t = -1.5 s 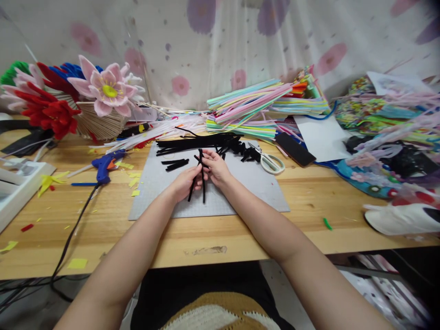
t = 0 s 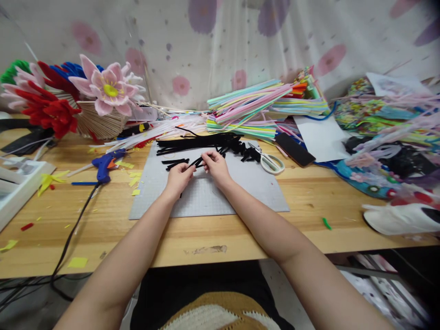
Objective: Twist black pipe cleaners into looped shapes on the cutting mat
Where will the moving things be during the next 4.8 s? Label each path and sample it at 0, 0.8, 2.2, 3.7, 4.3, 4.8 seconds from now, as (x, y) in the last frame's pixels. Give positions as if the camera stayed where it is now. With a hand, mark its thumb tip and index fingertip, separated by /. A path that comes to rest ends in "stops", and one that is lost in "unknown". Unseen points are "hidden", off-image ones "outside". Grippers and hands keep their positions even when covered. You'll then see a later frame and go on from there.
long black pipe cleaner bundle: (195, 165) (200, 168) (201, 170) (196, 179) (192, 157) (165, 153)
left hand: (197, 165)/(194, 171) (197, 169)/(199, 175) (199, 171)/(199, 178) (185, 177)/(182, 181) (199, 167)/(199, 170) (173, 158)/(172, 162)
right hand: (200, 153)/(203, 155) (219, 139)/(218, 145) (217, 138)/(216, 150) (206, 181)/(210, 185) (192, 171)/(193, 178) (219, 164)/(224, 164)

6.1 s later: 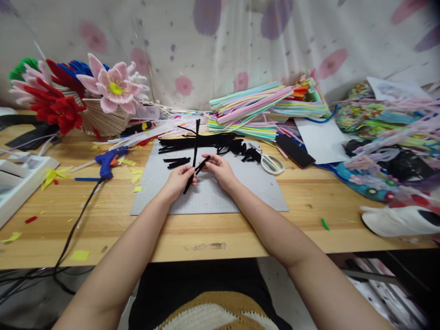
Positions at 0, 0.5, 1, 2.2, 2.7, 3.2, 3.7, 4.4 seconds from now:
long black pipe cleaner bundle: (195, 161) (200, 165) (202, 168) (200, 168) (200, 175) (199, 167) stops
short black pipe cleaner piece: (203, 163) (211, 170) (219, 165) (211, 161) (203, 167) (221, 160) (211, 166) (207, 170)
left hand: (199, 168)/(197, 172) (200, 172)/(198, 172) (199, 172)/(199, 171) (198, 172)/(201, 167) (206, 181)/(206, 176) (199, 173)/(196, 169) (197, 171)/(195, 167) (200, 169)/(198, 167)
right hand: (204, 163)/(204, 156) (213, 159)/(214, 155) (224, 156)/(227, 152) (210, 161)/(212, 159) (204, 161)/(205, 160) (227, 149)/(228, 147) (216, 157)/(217, 154) (212, 159)/(213, 156)

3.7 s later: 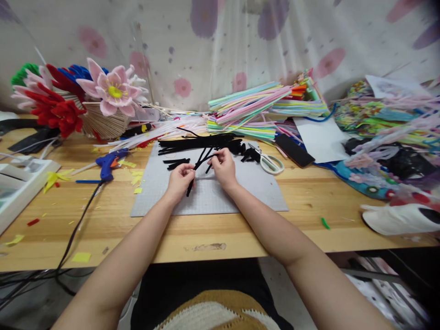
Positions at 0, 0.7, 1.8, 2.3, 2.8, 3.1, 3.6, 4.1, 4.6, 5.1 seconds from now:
long black pipe cleaner bundle: (197, 166) (200, 166) (196, 165) (194, 167) (192, 166) (192, 161) (195, 155) (185, 155) (180, 155) (188, 157)
short black pipe cleaner piece: (210, 167) (207, 171) (202, 171) (205, 173) (200, 173) (203, 174) hidden hidden hidden hidden
left hand: (197, 171)/(194, 168) (199, 170)/(197, 168) (195, 167)/(194, 165) (198, 171)/(195, 156) (197, 167)/(186, 154) (194, 160)/(187, 149) (193, 144)/(199, 149) (175, 132)/(179, 136) (165, 131)/(172, 137) (172, 140)/(177, 143)
right hand: (215, 157)/(216, 154) (212, 159)/(212, 157) (207, 161)/(208, 159) (200, 162)/(194, 164) (198, 160)/(192, 165) (195, 162)/(195, 162) (196, 165)/(198, 164) (195, 176)/(197, 179) (193, 170)/(201, 166) (195, 166)/(198, 174)

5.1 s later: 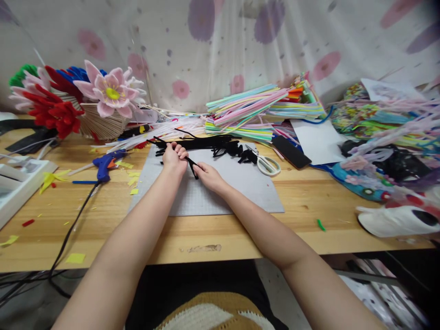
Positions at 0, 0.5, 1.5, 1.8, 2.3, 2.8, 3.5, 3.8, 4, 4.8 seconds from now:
long black pipe cleaner bundle: (185, 159) (184, 167) (185, 155) (184, 156) (181, 159) (179, 157) (174, 159) (176, 161) (177, 160) (173, 159)
left hand: (169, 142)/(174, 144) (172, 146)/(174, 150) (169, 131)/(179, 136) (168, 130)/(177, 131) (165, 131)/(170, 136) (158, 128)/(163, 133) (161, 137)/(159, 136) (164, 139)/(162, 138) (163, 137)/(160, 136) (150, 129)/(149, 130)
right hand: (192, 167)/(194, 175) (191, 174)/(195, 181) (193, 167)/(190, 171) (186, 168)/(185, 169) (188, 171)/(188, 171) (184, 168)/(186, 177) (175, 168)/(183, 181) (180, 172)/(188, 183) (181, 170)/(188, 183) (189, 172)/(194, 180)

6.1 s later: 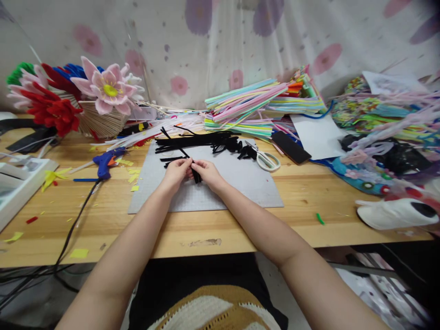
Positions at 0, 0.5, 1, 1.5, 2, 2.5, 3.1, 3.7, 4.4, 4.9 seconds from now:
long black pipe cleaner bundle: (188, 158) (182, 156) (183, 155) (203, 158) (197, 160) (198, 159) stops
left hand: (195, 157)/(193, 164) (187, 159)/(185, 163) (187, 155)/(188, 158) (205, 166)/(202, 169) (198, 164)/(196, 166) (198, 163)/(199, 163) (193, 166)/(194, 164) (195, 166)/(193, 165) (200, 165)/(197, 167) (198, 163)/(196, 165)
right hand: (188, 164)/(189, 167) (186, 172)/(186, 173) (185, 173)/(186, 175) (197, 157)/(199, 160) (197, 158)/(202, 153) (200, 152)/(199, 157) (196, 161)/(195, 161) (194, 160)/(196, 160) (199, 160)/(202, 161) (199, 160)/(202, 158)

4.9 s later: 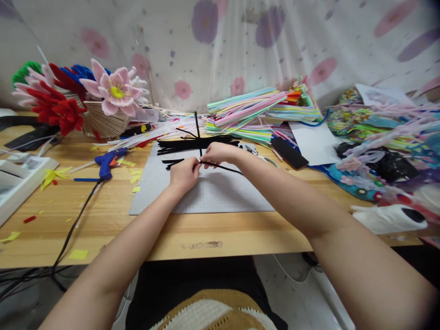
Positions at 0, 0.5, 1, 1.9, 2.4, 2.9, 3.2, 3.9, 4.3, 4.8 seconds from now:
long black pipe cleaner bundle: (201, 159) (193, 156) (192, 157) (189, 155) (187, 159) (182, 165) (189, 160) (195, 162) (196, 159) (192, 166)
left hand: (201, 166)/(199, 168) (193, 159)/(193, 161) (196, 161)/(196, 161) (192, 157)/(192, 160) (191, 157)/(188, 160) (183, 152)/(180, 156) (172, 149)/(172, 146) (198, 163)/(196, 165) (198, 169)/(200, 167) (189, 155)/(186, 162)
right hand: (202, 162)/(205, 160) (197, 156)/(197, 154) (195, 155)/(197, 157) (190, 153)/(195, 156) (192, 160)/(192, 163) (180, 165)/(180, 168) (189, 162)/(191, 168) (196, 156)/(194, 156) (197, 159)/(194, 162) (190, 166)/(190, 173)

